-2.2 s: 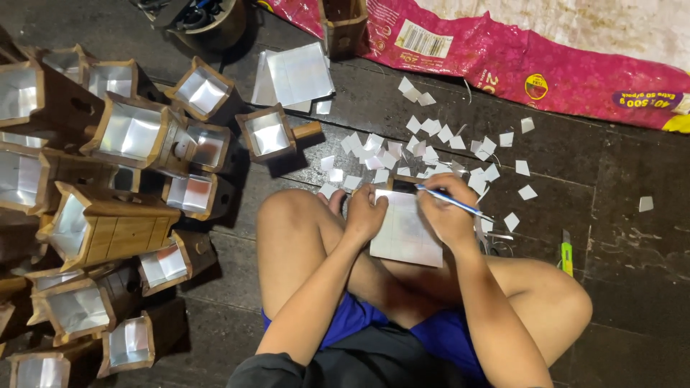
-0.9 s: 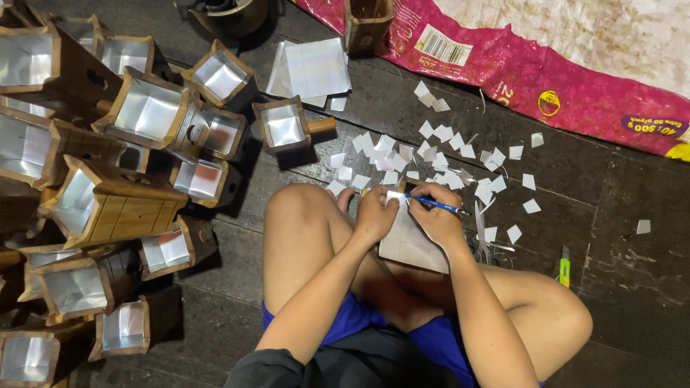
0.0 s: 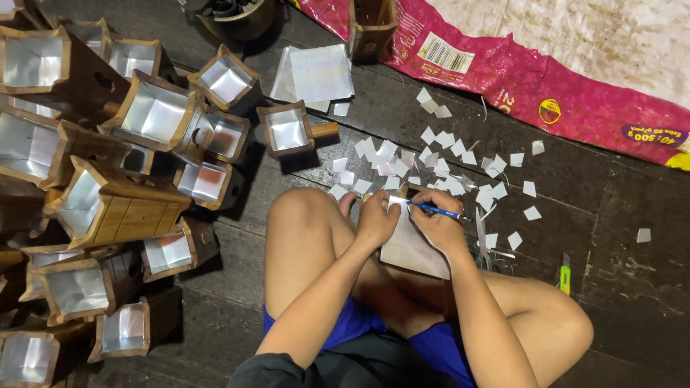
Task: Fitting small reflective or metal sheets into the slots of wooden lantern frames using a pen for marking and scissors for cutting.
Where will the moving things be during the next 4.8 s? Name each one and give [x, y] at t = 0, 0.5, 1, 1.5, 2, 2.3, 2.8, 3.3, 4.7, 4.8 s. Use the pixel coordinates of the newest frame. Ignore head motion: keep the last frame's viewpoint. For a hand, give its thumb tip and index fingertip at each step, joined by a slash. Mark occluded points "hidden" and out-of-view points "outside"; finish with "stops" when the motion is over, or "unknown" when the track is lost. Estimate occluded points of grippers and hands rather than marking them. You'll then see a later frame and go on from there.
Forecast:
square reflective metal sheet: [416, 239] [420, 236] [434, 200] [431, 184] stops
blue pen: [440, 211] [491, 250] [487, 232] [476, 226] stops
left hand: [397, 206]/[393, 201] [396, 203]/[394, 194] [410, 171]/[401, 151] [395, 203]/[392, 187] stops
right hand: [411, 208]/[414, 203] [464, 220]/[460, 215] [452, 224]/[455, 222] [446, 221]/[447, 212] [445, 220]/[448, 209] [444, 218]/[448, 208] stops

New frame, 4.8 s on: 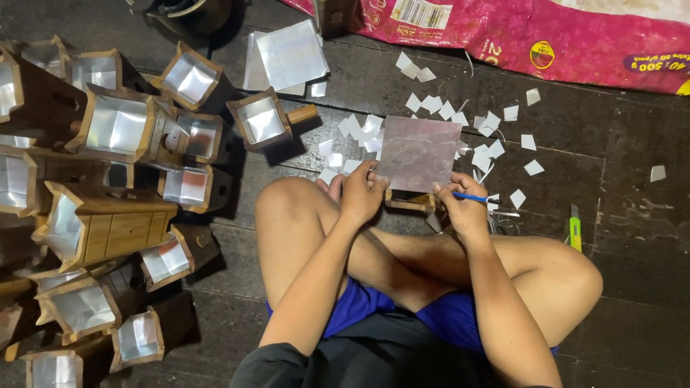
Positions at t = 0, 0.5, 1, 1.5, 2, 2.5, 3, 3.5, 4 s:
blue pen: [472, 197] [473, 198] [472, 198] [472, 197] [496, 207] [473, 206] stops
right hand: [439, 187]/[445, 176] [439, 187]/[445, 177] [438, 188]/[445, 179] [439, 188]/[445, 178] [475, 181]/[474, 169] [441, 200]/[446, 198] stops

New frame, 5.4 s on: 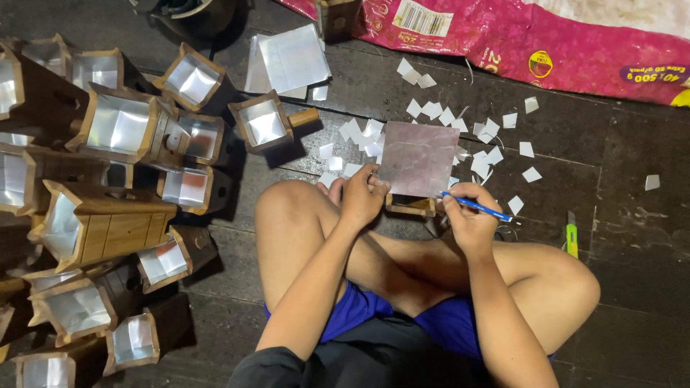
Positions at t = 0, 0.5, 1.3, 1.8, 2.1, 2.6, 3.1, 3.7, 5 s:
square reflective metal sheet: [418, 160] [418, 159] [417, 155] [416, 156] [417, 154] [417, 153] [417, 154] [417, 155] [373, 146]
blue pen: [475, 206] [425, 205] [424, 203] [424, 203] [424, 202] [424, 200] [425, 199] [511, 194] [456, 187]
left hand: [386, 187]/[379, 170] [386, 188]/[378, 171] [385, 186]/[381, 171] [385, 187]/[380, 172] [384, 186]/[380, 170] [386, 186]/[381, 171] [385, 186]/[381, 171] [387, 184]/[379, 168] [363, 156]/[353, 149]
right hand: [447, 196]/[454, 195] [399, 198]/[401, 201] [395, 194]/[397, 197] [395, 195]/[398, 198] [394, 194]/[397, 198] [394, 192]/[397, 195] [396, 191]/[399, 195] [475, 185]/[484, 177] [473, 219]/[478, 202]

